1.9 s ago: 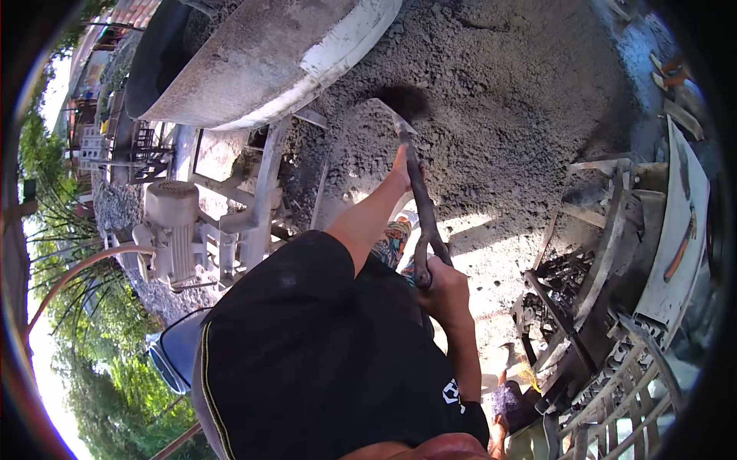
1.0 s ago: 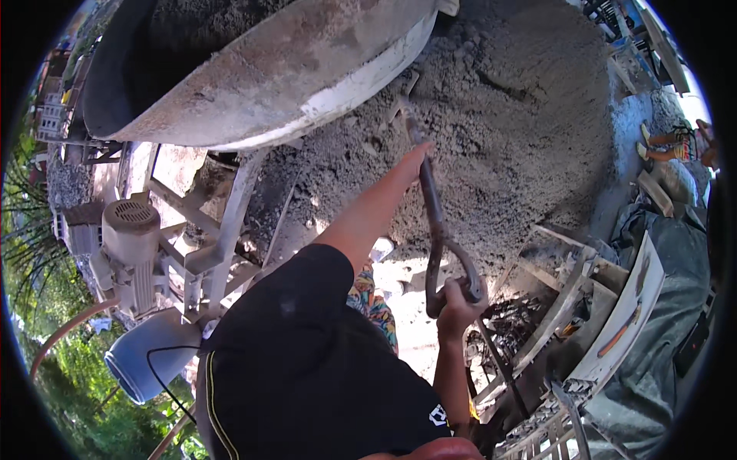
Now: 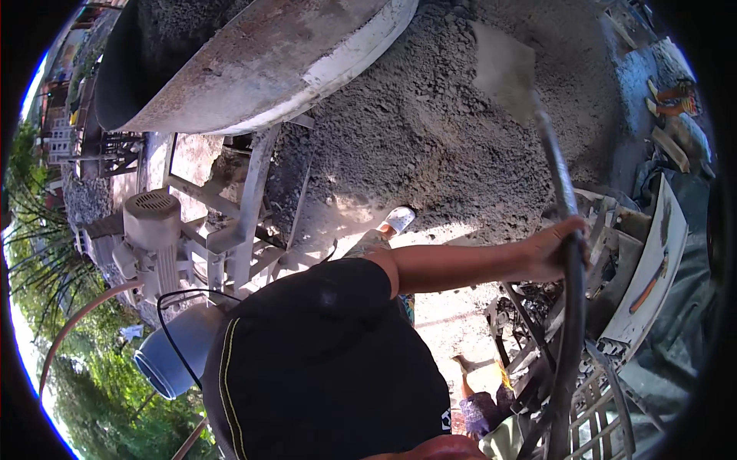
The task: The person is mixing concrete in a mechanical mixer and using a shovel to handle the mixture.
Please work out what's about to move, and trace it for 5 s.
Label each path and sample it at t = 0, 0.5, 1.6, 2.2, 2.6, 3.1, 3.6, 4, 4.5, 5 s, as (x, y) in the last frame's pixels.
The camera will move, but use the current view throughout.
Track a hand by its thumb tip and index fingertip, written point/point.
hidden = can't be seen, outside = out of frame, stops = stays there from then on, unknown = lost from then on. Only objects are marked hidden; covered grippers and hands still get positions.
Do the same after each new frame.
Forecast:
metal shovel with D-handle: (567, 207) (477, 126) (587, 217) (452, 151) (403, 180) (429, 232) (434, 254) (429, 206) (415, 146) (438, 141)
left hand: (587, 217)/(583, 234) (472, 84)/(470, 95) (608, 322)/(598, 334) (442, 109)/(447, 122) (410, 149)/(407, 161) (435, 213)/(432, 221) (448, 230)/(449, 239) (442, 186)/(444, 199) (444, 153)/(441, 162) (461, 170)/(456, 182)
right hand: (519, 432)/(545, 424) (513, 208)/(521, 205) (540, 389)/(552, 383) (499, 229)/(504, 236) (410, 284)/(417, 284) (435, 333)/(440, 336) (442, 380)/(446, 384) (435, 350)/(437, 355) (459, 280)/(471, 279) (497, 247)/(498, 247)

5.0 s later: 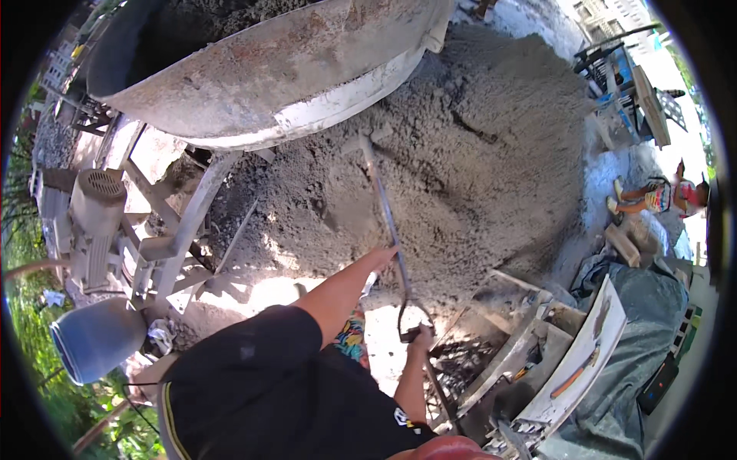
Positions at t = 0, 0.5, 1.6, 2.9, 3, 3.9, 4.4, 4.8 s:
metal shovel with D-handle: (387, 213) (317, 251) (392, 339) (420, 268) (419, 244) (426, 260) (426, 260) (411, 252)
left hand: (401, 246)/(394, 256) (323, 255)/(326, 243) (431, 312)/(425, 327) (311, 304)/(298, 305) (284, 288)/(283, 290) (329, 334)/(329, 332) (206, 337)/(210, 337) (289, 347)/(288, 343)
right hand: (419, 324)/(421, 325) (338, 330)/(337, 332) outside (420, 303)/(415, 306) (411, 281)/(410, 277) (333, 411)/(332, 411) (392, 340)/(395, 340) (450, 301)/(420, 293)

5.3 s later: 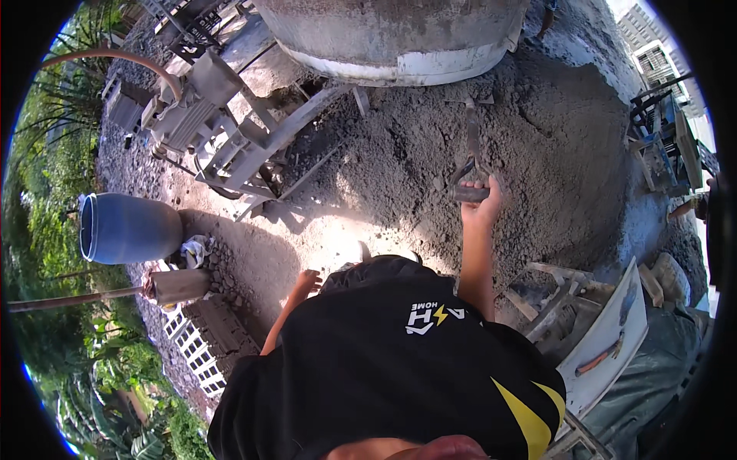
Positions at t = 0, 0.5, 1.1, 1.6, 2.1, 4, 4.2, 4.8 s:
metal shovel with D-handle: (473, 136) (486, 145) (453, 159) (426, 166) (433, 181) (428, 148) (427, 151) (429, 145)
left hand: (316, 271)/(320, 275) (318, 227)/(323, 227) (318, 238)/(321, 240) (332, 233)/(334, 236) (331, 234)/(332, 241) (347, 212)/(343, 213) (344, 205)/(343, 208) (330, 198)/(328, 202)
right hand: (499, 175)/(489, 182) (544, 177)/(541, 184) (496, 192)/(502, 191) (439, 189)/(447, 183) (445, 213)/(461, 189) (453, 160)/(458, 170) (455, 166)/(458, 174) (470, 158)/(472, 166)

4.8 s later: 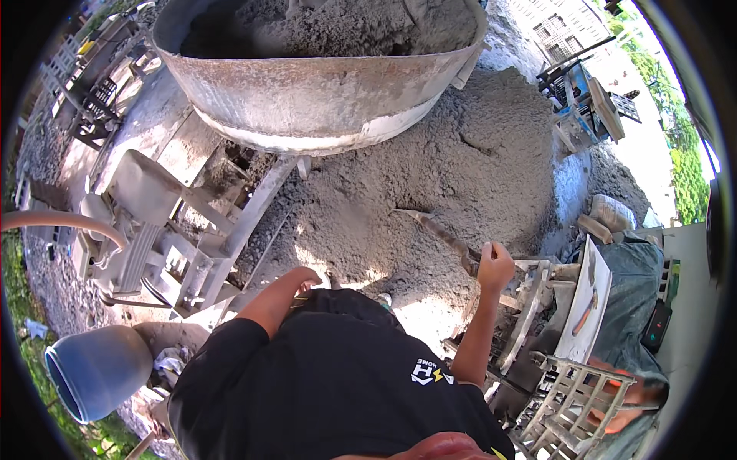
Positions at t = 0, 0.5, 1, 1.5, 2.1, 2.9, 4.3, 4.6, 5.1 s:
metal shovel with D-handle: (444, 236) (449, 237) (445, 236) (446, 236) (445, 241) (434, 236) (396, 128) stops
left hand: (318, 285)/(314, 288) (320, 287)/(310, 287) (321, 284)/(315, 287) (321, 284)/(314, 287) (322, 280)/(312, 283) (311, 283)/(305, 291) (230, 31)/(224, 29) (243, 43)/(241, 39) (241, 47)/(240, 40)
right hand: (488, 244)/(488, 248) (491, 241)/(491, 248) (484, 240)/(483, 246) (491, 246)/(488, 253) (499, 247)/(495, 254) (509, 245)/(505, 245) (435, 118)/(434, 125) (384, 19)/(381, 20) (364, 47)/(364, 50)

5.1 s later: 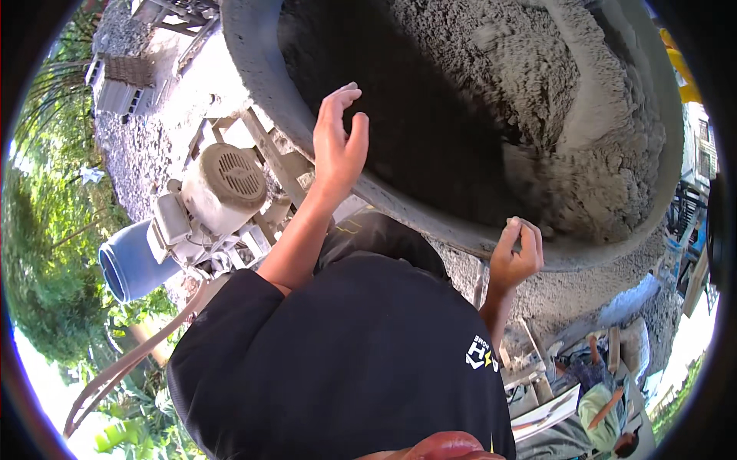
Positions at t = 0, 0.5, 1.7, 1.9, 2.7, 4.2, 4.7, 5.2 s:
rounded gray concrete lump: hidden hidden hidden hidden hidden (489, 198) (595, 280) hidden
left hand: (354, 114)/(356, 92) (357, 119)/(371, 117) (387, 143)/(396, 137) (388, 142)/(398, 139) (394, 146)/(402, 143) (471, 199)/(485, 188) (396, 160)/(409, 137) (385, 137)/(380, 129)
right hand: (519, 220)/(516, 223) (523, 217)/(521, 219) (467, 194)/(469, 178) (469, 178)/(478, 159) (465, 183)/(464, 169) (502, 196)/(494, 181) (599, 267)/(603, 260) (312, 195)/(300, 74)

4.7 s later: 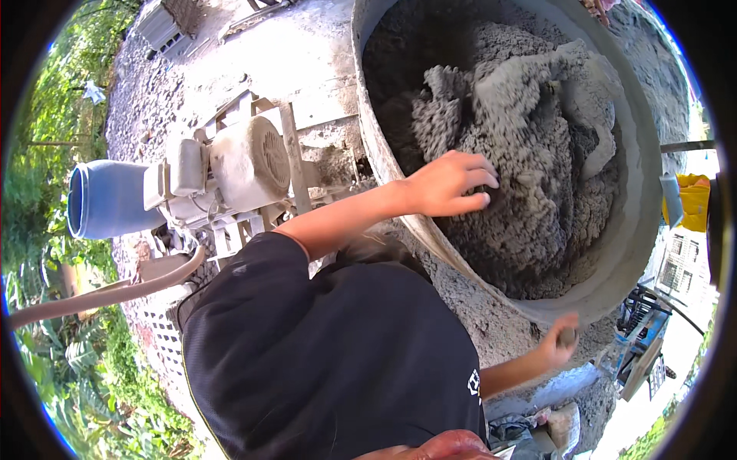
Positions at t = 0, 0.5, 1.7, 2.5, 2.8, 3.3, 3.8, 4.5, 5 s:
jagged gray concrete lump: hidden hidden hidden hidden (469, 211) (463, 167) (426, 118) (416, 103) (386, 93)
left hand: (484, 203)/(494, 190) (463, 182)/(454, 174) (449, 198)/(444, 195) (451, 246)/(448, 237) (485, 216)/(473, 215) (473, 150)/(473, 163) (441, 125)/(434, 115) (431, 107)/(430, 96) (395, 95)/(388, 80)
right hand: (572, 327)/(575, 322) (547, 203)/(525, 126) (513, 262)/(517, 260) (518, 264)/(515, 265) (518, 264)/(516, 265) (514, 263)/(513, 263) (514, 263)/(513, 265) (511, 261)/(511, 263) (499, 259)/(500, 261)

